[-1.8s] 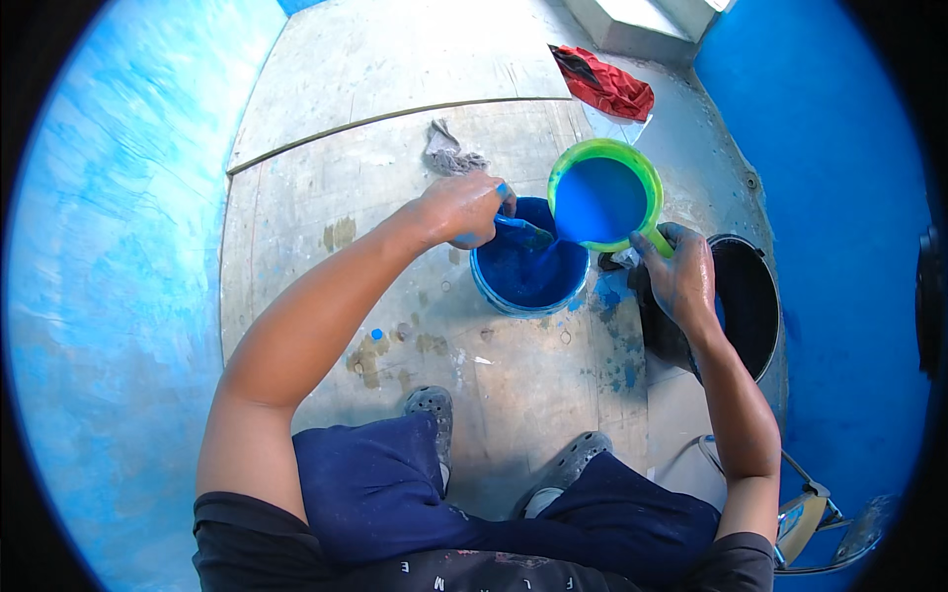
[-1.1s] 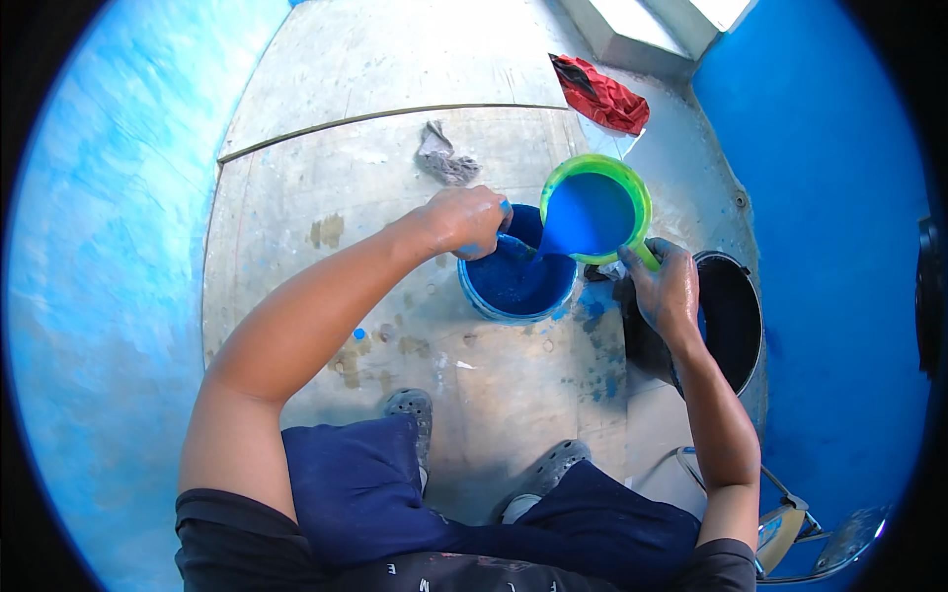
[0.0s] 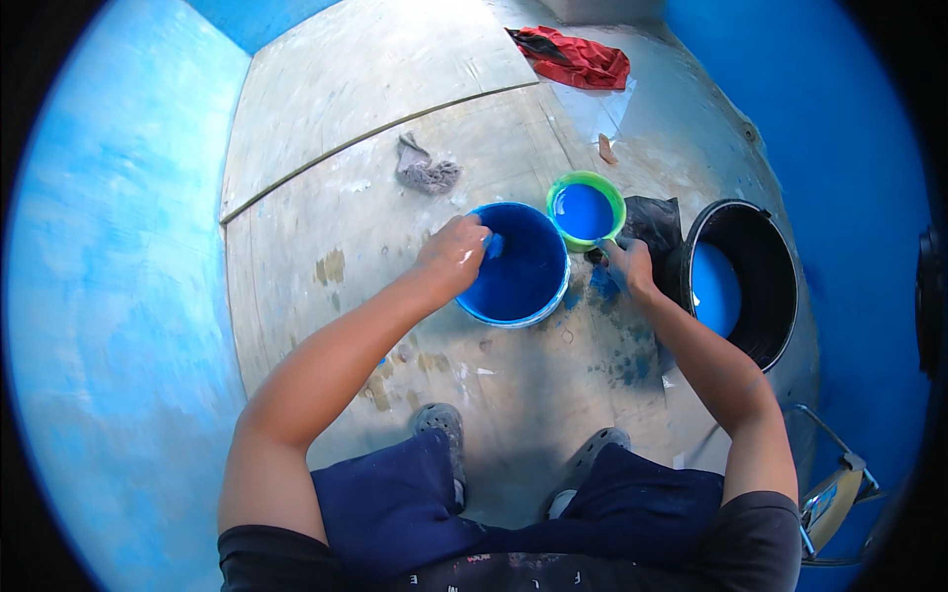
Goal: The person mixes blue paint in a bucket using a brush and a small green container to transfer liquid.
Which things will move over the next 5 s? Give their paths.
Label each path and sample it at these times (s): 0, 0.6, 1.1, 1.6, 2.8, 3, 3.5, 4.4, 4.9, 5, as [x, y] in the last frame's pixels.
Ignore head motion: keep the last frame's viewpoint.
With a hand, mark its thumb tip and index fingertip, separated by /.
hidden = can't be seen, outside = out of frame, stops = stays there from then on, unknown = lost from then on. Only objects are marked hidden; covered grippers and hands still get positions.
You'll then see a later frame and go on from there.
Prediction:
blue paint bucket: [511, 266] [511, 266] [511, 266] [511, 266] [523, 288] [527, 285] [531, 287] [525, 292] [520, 290] [517, 287]
paint brush: [490, 244] hidden hidden [503, 253] [519, 266] [507, 269] [510, 263] [496, 287] [494, 287] [492, 274]
left hand: [472, 250]/[483, 243] [507, 254]/[509, 260] [524, 258]/[523, 262] [494, 241]/[488, 233] [481, 260]/[487, 240] [478, 258]/[486, 239] [489, 265]/[496, 232] [468, 309]/[484, 239] [459, 309]/[473, 242] [457, 307]/[470, 241]
right hand: [599, 240]/[605, 255] [609, 265]/[628, 258] [553, 251]/[555, 236] [501, 266]/[511, 262] [515, 284]/[525, 279] [503, 278]/[510, 275] [503, 266]/[512, 270] [493, 300]/[498, 296] [499, 301]/[505, 299] [495, 287]/[496, 286]

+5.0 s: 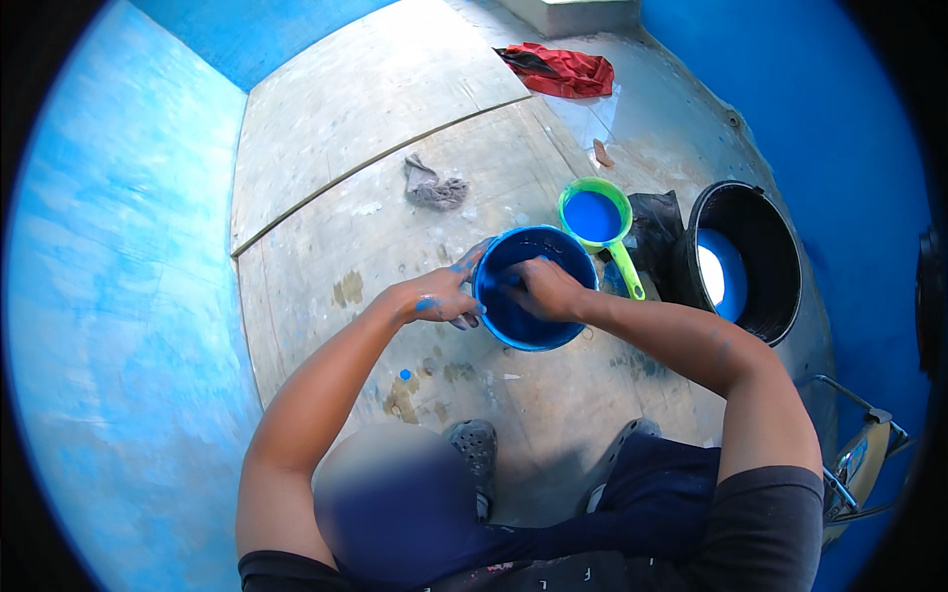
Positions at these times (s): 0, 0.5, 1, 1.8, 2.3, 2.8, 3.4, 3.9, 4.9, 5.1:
blue paint bucket: [535, 287] [531, 276] [530, 268] [531, 267] [529, 269] [529, 269] [534, 270] [535, 269] [547, 299] [555, 301]
paint brush: [508, 278] [517, 265] [516, 255] [514, 256] [516, 252] [527, 267] [524, 270] [521, 267] [528, 294] [538, 280]
left hand: [479, 311]/[484, 249] [483, 293]/[485, 238] [484, 284]/[487, 232] [488, 282]/[490, 245] [484, 282]/[479, 233] [483, 282]/[479, 232] [488, 284]/[483, 251] [488, 283]/[483, 247] [496, 328]/[493, 274] [506, 328]/[500, 259]
right hand: [513, 290]/[513, 290] [518, 275]/[518, 272] [513, 260]/[519, 261] [510, 262]/[518, 267] [522, 260]/[524, 259] [526, 270]/[532, 269] [528, 282]/[534, 279] [526, 280]/[531, 278] [543, 305]/[535, 301] [550, 291]/[550, 284]

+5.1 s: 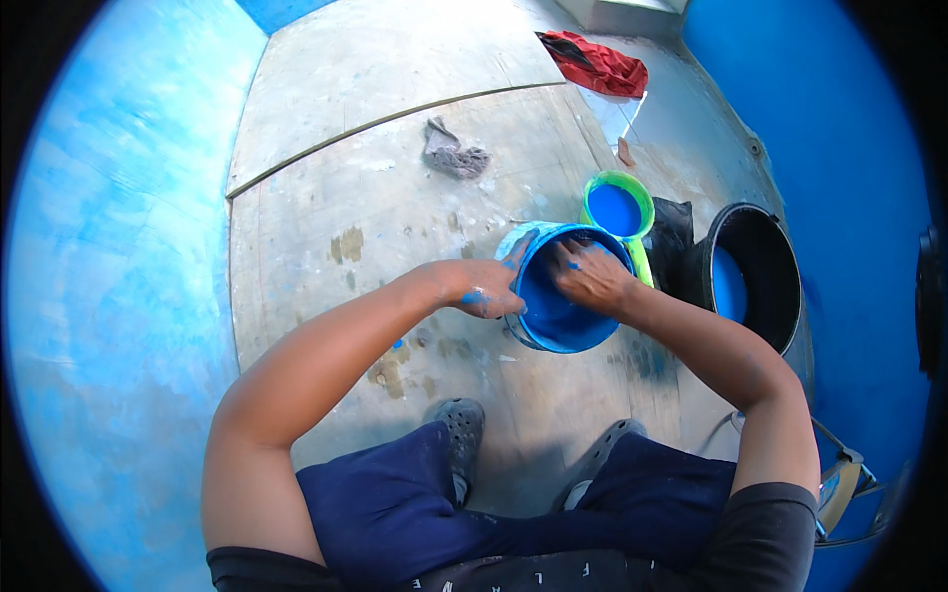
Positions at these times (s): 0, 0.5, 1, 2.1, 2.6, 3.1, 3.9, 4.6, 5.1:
paint brush: [551, 263] [539, 281] [542, 271] [548, 286] [560, 290] [561, 302] [562, 262] [576, 269] [553, 261]
left hand: [515, 307]/[517, 236] [516, 310]/[521, 237] [505, 299]/[501, 242] [525, 293]/[522, 230] [525, 291]/[499, 280] [537, 301]/[532, 258] [527, 304]/[524, 240] [536, 299]/[535, 235] [530, 308]/[517, 245]
right hand: [562, 277]/[562, 270] [542, 282]/[547, 283] [546, 288]/[548, 290] [560, 293]/[558, 295] [566, 299]/[570, 302] [573, 296]/[575, 296] [567, 268]/[568, 265] [582, 290]/[585, 292] [564, 271]/[555, 258]

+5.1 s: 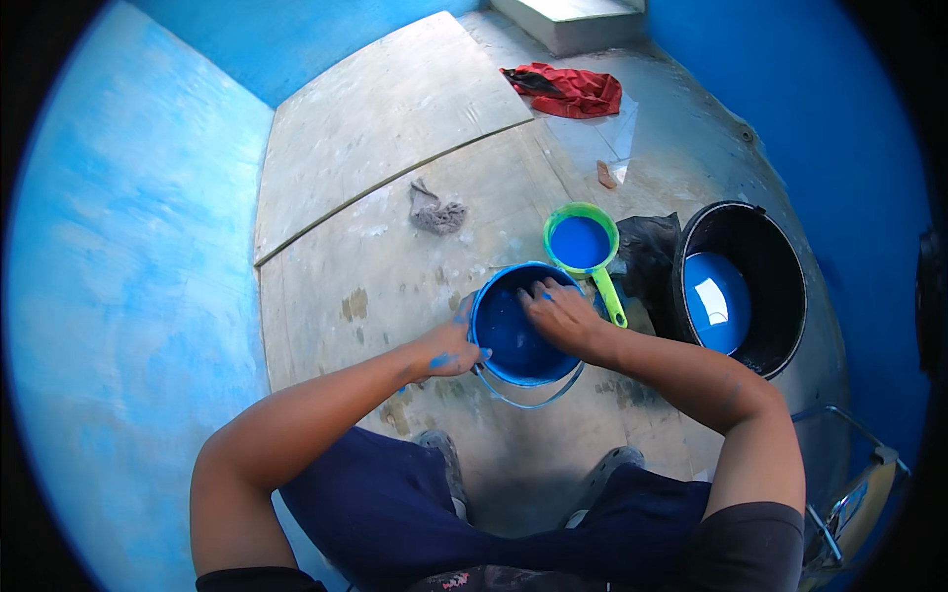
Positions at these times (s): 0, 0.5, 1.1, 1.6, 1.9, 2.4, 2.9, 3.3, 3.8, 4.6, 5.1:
blue paint bucket: [529, 324] [551, 323] [555, 325] [551, 328] [548, 326] [553, 326] [552, 323] [556, 322] [547, 322] [536, 323] [542, 329]
paint brush: [526, 302] [534, 338] [527, 323] [544, 303] [549, 336] [551, 313] [553, 295] [553, 335] [551, 274] [528, 332] [520, 320]
left hand: [495, 350]/[485, 293] [507, 343]/[508, 281] [510, 343]/[511, 277] [506, 348]/[507, 285] [502, 345]/[508, 282] [507, 341]/[513, 278] [509, 335]/[515, 277] [515, 338]/[516, 277] [501, 338]/[504, 281] [488, 337]/[494, 282] [489, 336]/[506, 279]
right hand: [537, 311]/[530, 299] [542, 349]/[542, 349] [534, 326]/[527, 317] [555, 315]/[552, 304] [557, 350]/[551, 342] [556, 330]/[550, 320] [556, 298]/[556, 298] [556, 335]/[565, 338] [540, 282]/[552, 281] [521, 341]/[529, 337] [513, 337]/[514, 334]

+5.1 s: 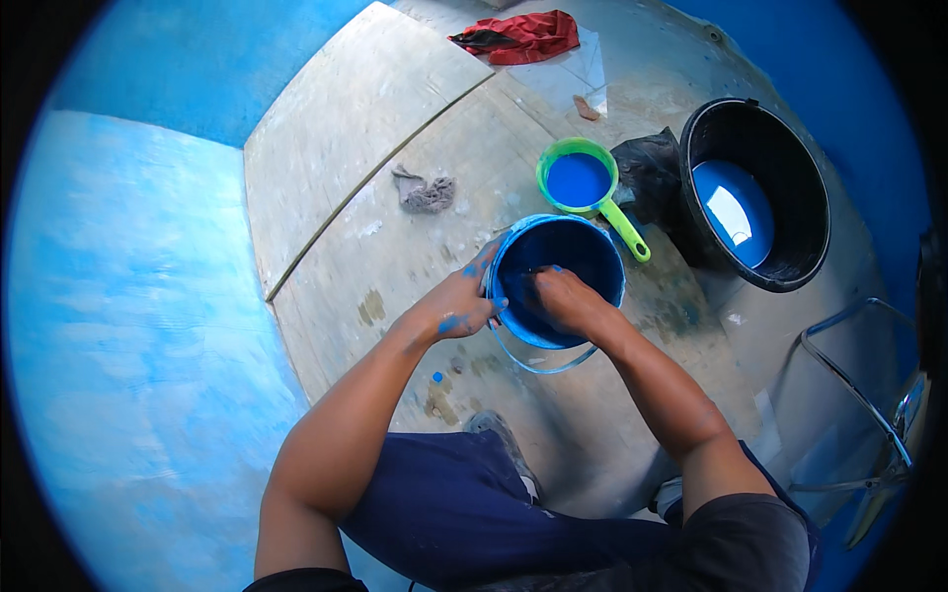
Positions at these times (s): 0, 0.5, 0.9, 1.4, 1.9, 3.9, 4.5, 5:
paint brush: [533, 278] [552, 254] [549, 289] [577, 263] [562, 252] [568, 264] [559, 248] [576, 243]
right hand: [531, 298]/[531, 294] [549, 266]/[547, 255] [551, 300]/[557, 293] [574, 259]/[582, 259] [544, 248]/[550, 263] [568, 278]/[574, 274] [552, 249]/[555, 245] [550, 241]/[560, 253]

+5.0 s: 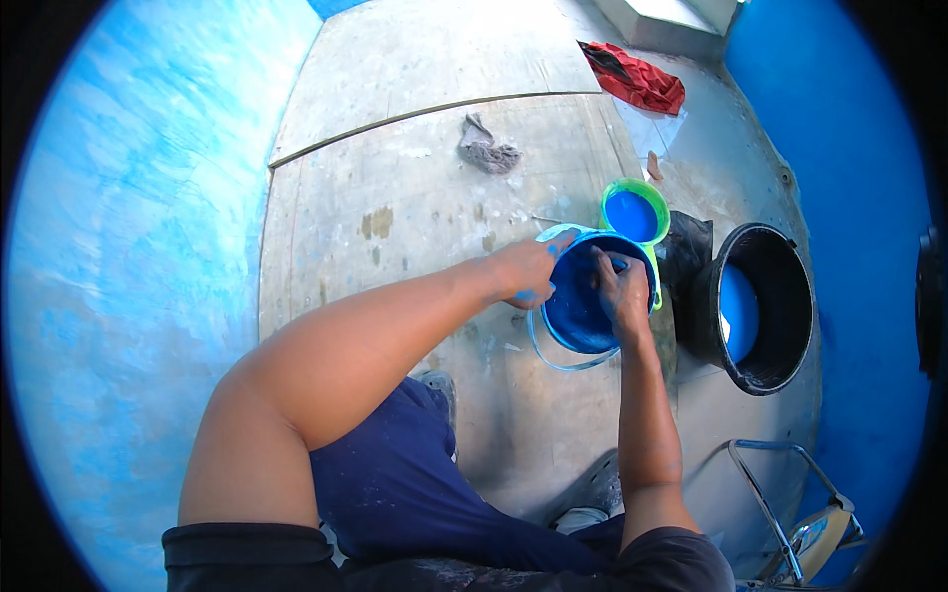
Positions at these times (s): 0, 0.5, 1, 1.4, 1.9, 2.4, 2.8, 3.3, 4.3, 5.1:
blue paint bucket: [595, 292] [596, 286] [591, 287] [590, 289] [597, 291] [576, 277] [568, 272] [578, 283] [576, 282] [573, 276]
paint brush: [610, 265] [577, 286] [588, 285] [592, 258] [584, 285] [565, 256] [596, 248] [573, 257] [568, 253] [564, 251]
left hand: [546, 289]/[566, 231] [541, 286]/[564, 237] [537, 294]/[548, 232] [539, 295]/[546, 232] [544, 291]/[559, 234] [526, 279]/[541, 234] [516, 276]/[527, 232] [527, 282]/[545, 231] [523, 282]/[542, 228] [526, 284]/[532, 223]
right hand: [592, 251]/[591, 266] [561, 289]/[565, 289] [581, 286]/[585, 293] [575, 246]/[578, 261] [584, 288]/[586, 296] [587, 244]/[581, 257] [619, 245]/[616, 247] [573, 267]/[571, 254] [598, 261]/[588, 249] [584, 239]/[573, 257]

